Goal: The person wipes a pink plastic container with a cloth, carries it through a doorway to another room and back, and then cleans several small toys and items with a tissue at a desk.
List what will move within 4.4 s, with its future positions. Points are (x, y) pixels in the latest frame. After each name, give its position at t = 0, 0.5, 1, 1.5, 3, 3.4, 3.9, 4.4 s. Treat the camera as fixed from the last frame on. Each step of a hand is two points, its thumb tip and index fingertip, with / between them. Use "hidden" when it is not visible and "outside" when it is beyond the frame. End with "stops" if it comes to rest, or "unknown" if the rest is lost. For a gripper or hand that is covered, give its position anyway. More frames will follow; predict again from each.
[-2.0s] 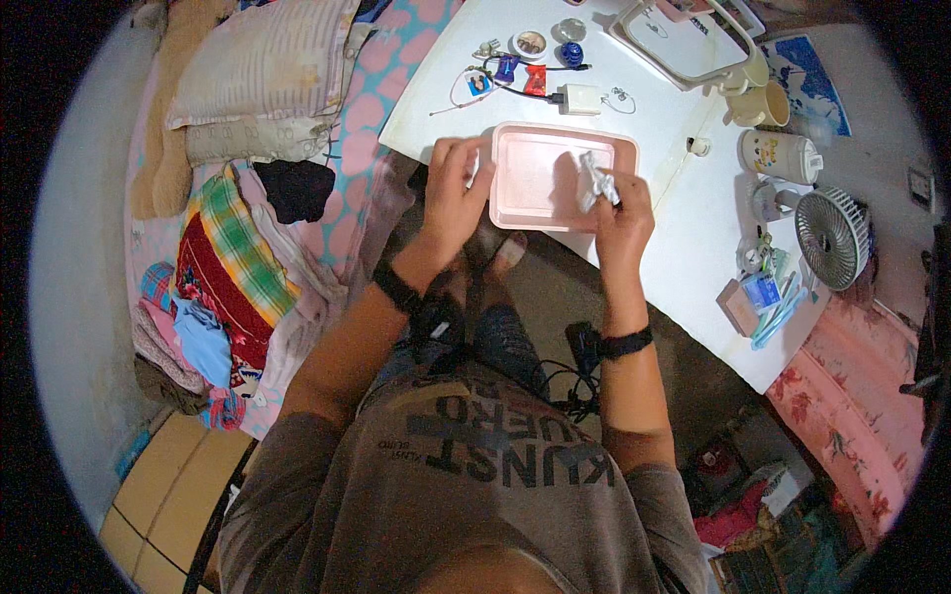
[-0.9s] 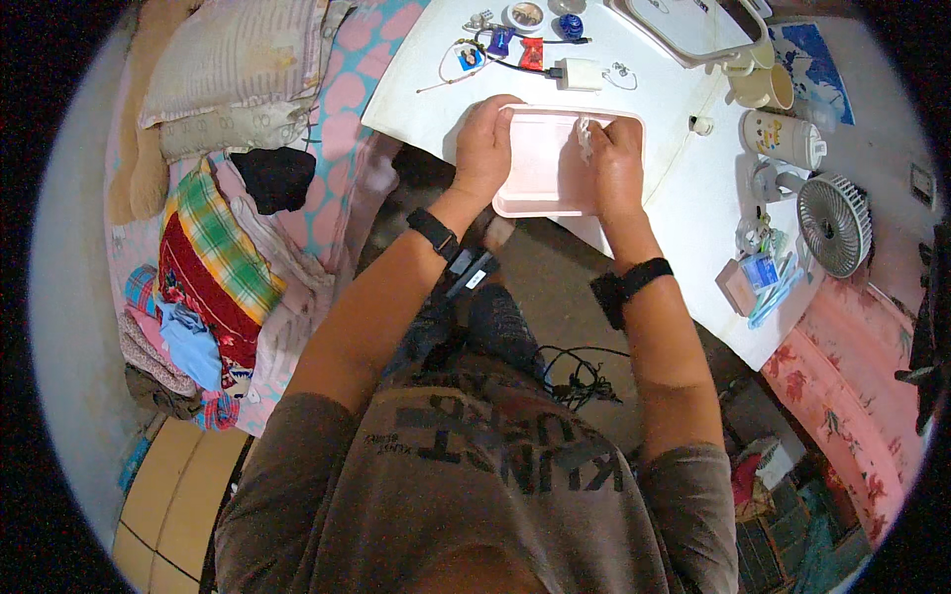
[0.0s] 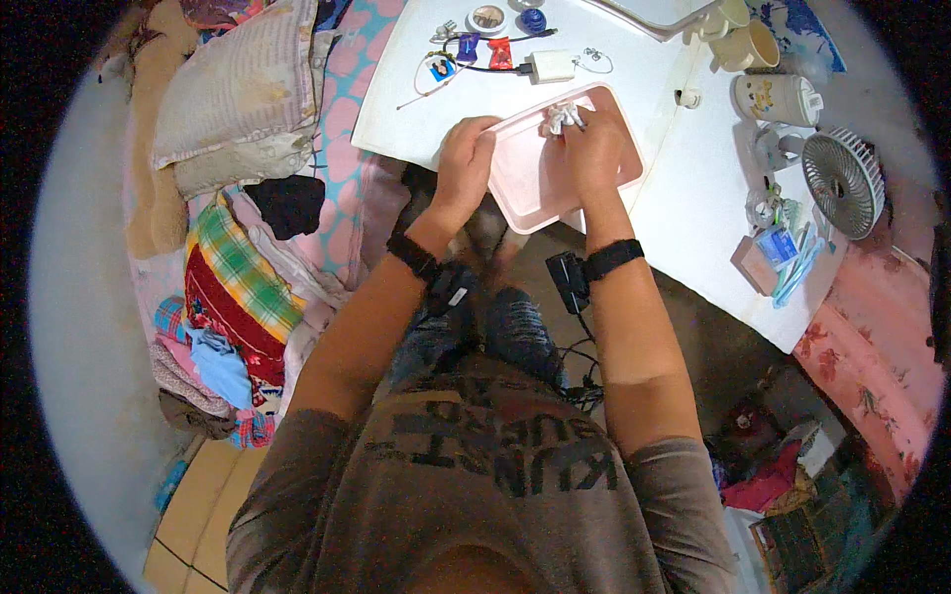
crumpled white tissue: (562, 117) (524, 136) hidden hidden (514, 182) (555, 174) (538, 190) (561, 169)
left hand: (486, 130)/(494, 123) (503, 132)/(505, 118) (507, 128)/(508, 116) (508, 131)/(509, 120) (509, 126)/(512, 123) (518, 128)/(519, 123) (517, 123)/(518, 120) (508, 127)/(504, 109)
right hand: (567, 126)/(571, 118) (534, 148)/(537, 137) (582, 131)/(584, 127) (590, 172)/(591, 172) (522, 186)/(516, 174) (565, 180)/(554, 166) (543, 201)/(537, 193) (562, 166)/(560, 158)

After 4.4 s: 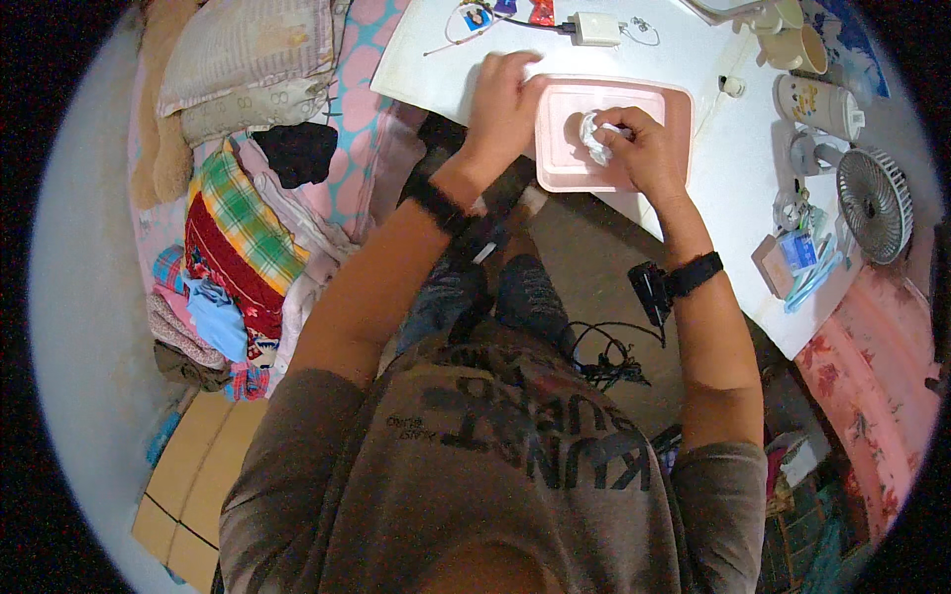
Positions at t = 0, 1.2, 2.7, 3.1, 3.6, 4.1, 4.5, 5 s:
crumpled white tissue: (594, 137) (548, 112) (565, 164) (633, 96) (547, 102) (598, 98) (586, 95) (549, 157)
left hand: (544, 85)/(541, 65) (534, 152)/(542, 152) (538, 167)/(540, 153) (543, 99)/(536, 71) (539, 89)/(537, 69) (545, 87)/(543, 69) (532, 88)/(528, 70) (531, 84)/(527, 66)
right hand: (595, 133)/(594, 124) (564, 115)/(566, 103) (563, 182)/(569, 160) (642, 110)/(646, 94) (560, 113)/(550, 92) (605, 110)/(602, 99) (596, 108)/(591, 91) (568, 165)/(553, 155)

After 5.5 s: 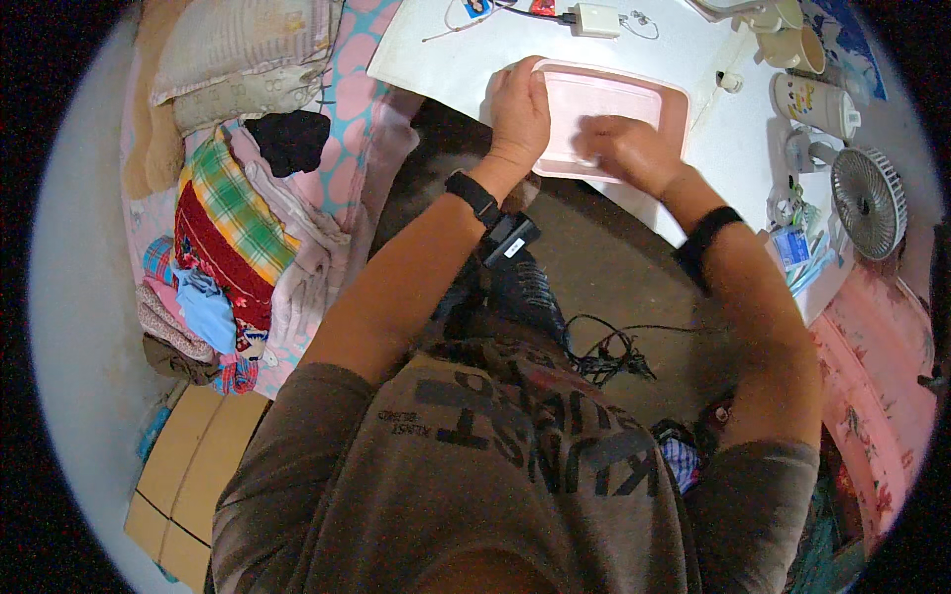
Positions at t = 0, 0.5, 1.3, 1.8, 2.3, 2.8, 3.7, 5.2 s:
pink plastic container: (606, 123) (606, 126) (602, 124) (614, 101) (600, 124) (585, 109) (617, 114) (687, 138)
crumpled white tissue: (578, 153) (611, 160) (610, 136) (609, 120) hidden hidden (634, 132) (718, 194)
left hand: (542, 77)/(541, 63) (537, 75)/(537, 63) (533, 80)/(528, 59) (527, 82)/(534, 56) (535, 140)/(527, 113) (517, 137)/(509, 116) (625, 125)/(577, 40) (647, 102)/(628, 60)
right hand: (605, 159)/(584, 145) (618, 163)/(610, 156) (613, 151)/(609, 150) (624, 133)/(618, 120) (587, 136)/(581, 122) (582, 138)/(578, 136) (633, 145)/(636, 132) (712, 197)/(715, 180)

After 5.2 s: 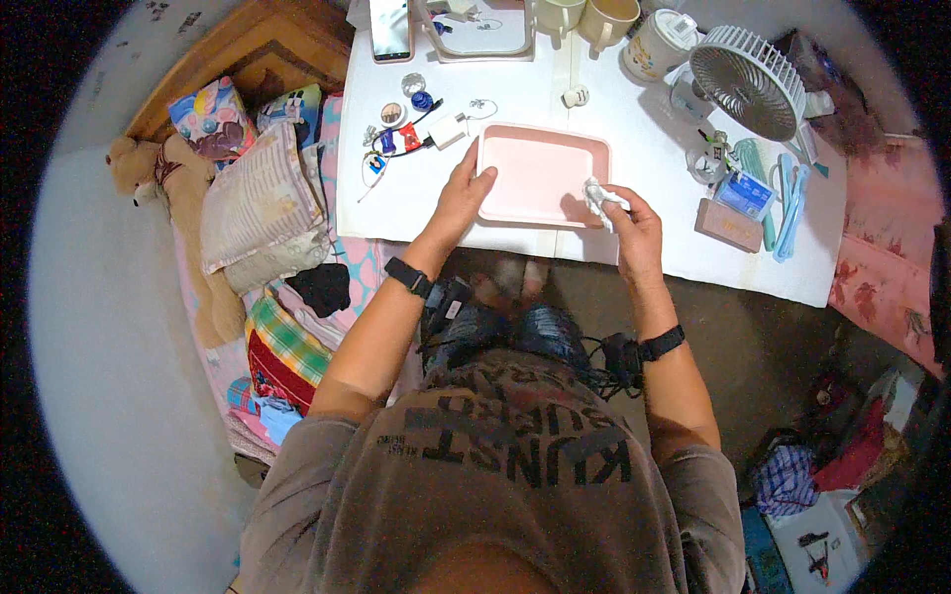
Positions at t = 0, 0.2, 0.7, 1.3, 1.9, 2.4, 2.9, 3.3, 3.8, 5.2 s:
crumpled white tissue: (600, 200) (618, 195) (579, 203) (594, 191) (634, 176) stops
small blue jar: (421, 101) (421, 101) (421, 101) (421, 101) (421, 101) (421, 98) (441, 105) (440, 101) (438, 96) (558, 151)
small clear jar: (413, 83) (413, 83) (413, 83) (413, 83) (413, 83) (413, 83) (413, 83) (415, 84) (442, 88) (555, 148)
round white cosmetic jar: (392, 113) (392, 113) (392, 113) (392, 113) (392, 113) (392, 113) (392, 115) (405, 114) (388, 109) (518, 124)
left hand: (493, 171)/(482, 143) (486, 179)/(469, 151) (471, 207)/(463, 180) (440, 202)/(441, 192) (362, 146)/(366, 137) (390, 140)/(389, 131) (388, 132)/(385, 112) (414, 131)/(410, 100) (399, 123)/(391, 94) (515, 144)/(524, 132)
right hand: (599, 206)/(594, 190) (620, 201)/(619, 183) (587, 204)/(579, 190) (590, 201)/(585, 187) (625, 137)/(641, 120) (438, 106)/(447, 92) (449, 106)/(455, 102) (437, 100)/(424, 70) (435, 110)/(459, 82) (548, 163)/(568, 146)

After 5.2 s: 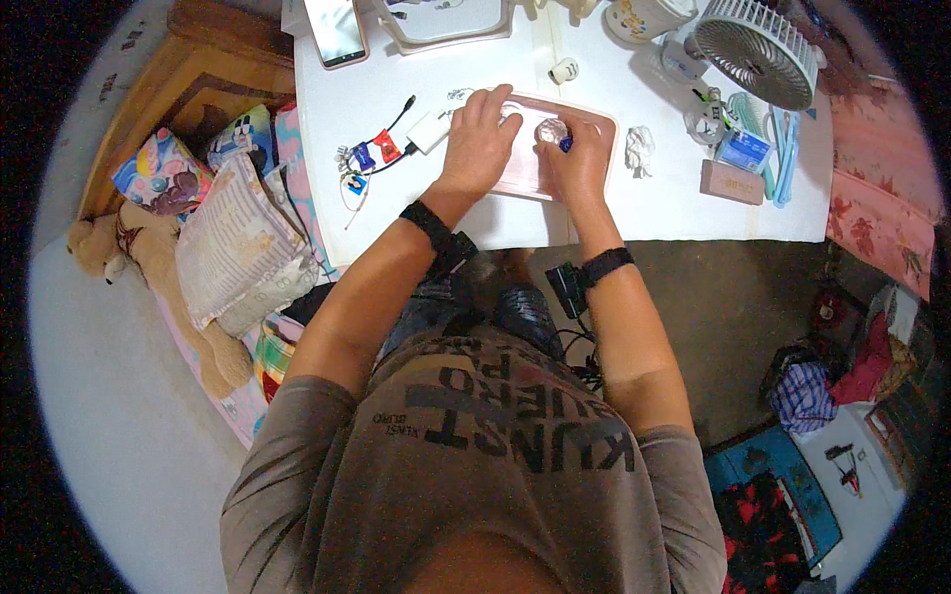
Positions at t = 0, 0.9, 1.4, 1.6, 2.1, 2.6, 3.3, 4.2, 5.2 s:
small blue jar: (565, 143) (565, 133) (564, 125) (564, 122) (566, 130) (552, 149) stops
small clear jar: (551, 132) (540, 123) (539, 117) (539, 120) stops
white charger with black cable: (428, 134) (428, 134) (428, 134) (428, 134) (434, 133) (440, 133) (457, 173) (434, 181) (434, 184)
thin string bracelet: (352, 206) (352, 206) (352, 206) (352, 206) (352, 206) (352, 206) (357, 177) (354, 189) (329, 164)
left hand: (506, 134)/(515, 120) (531, 134)/(539, 107) (535, 131)/(530, 104) (547, 134)/(550, 111) (468, 137)/(457, 106) (446, 151)/(429, 115) (371, 194)/(366, 176) (361, 200)/(356, 198) (349, 169)/(342, 169)
right hand: (544, 148)/(562, 125) (554, 148)/(574, 127) (574, 139)/(576, 125) (577, 135)/(579, 123) (579, 145)/(584, 133) (525, 168)/(526, 157) (459, 183)/(474, 154) (444, 188)/(440, 155) (449, 194)/(436, 167)

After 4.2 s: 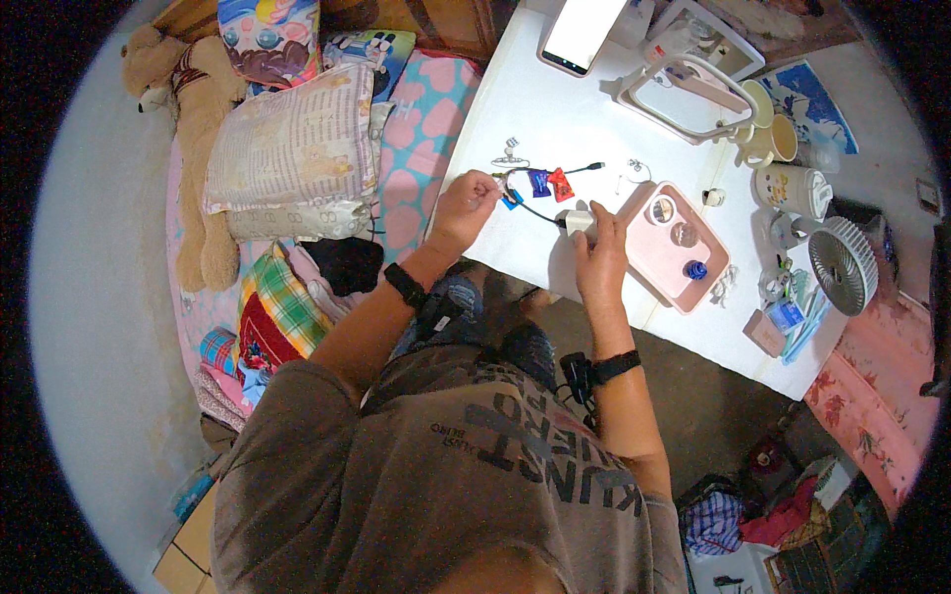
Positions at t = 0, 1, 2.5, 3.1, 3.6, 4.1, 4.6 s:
thin string bracelet: (496, 183) (489, 145) (545, 227) (652, 259) (648, 258) stops
silver metal trinket: (510, 156) (510, 156) (562, 224) (650, 258) (644, 256) stops
thin silver chain: (636, 169) (636, 169) (633, 163) (745, 275) (685, 297) (657, 275) (654, 264)
left hand: (497, 196)/(492, 191) (506, 163)/(498, 158) (551, 225)/(559, 219) (647, 263)/(666, 256) (659, 272)/(672, 261) (543, 192)/(554, 185) (504, 147)/(505, 142)
right hand: (583, 235)/(596, 206) (585, 243)/(588, 214) (648, 168)/(647, 167) (767, 272)/(776, 272) (697, 294)/(703, 294) (659, 283)/(664, 277) (584, 278)/(588, 272)

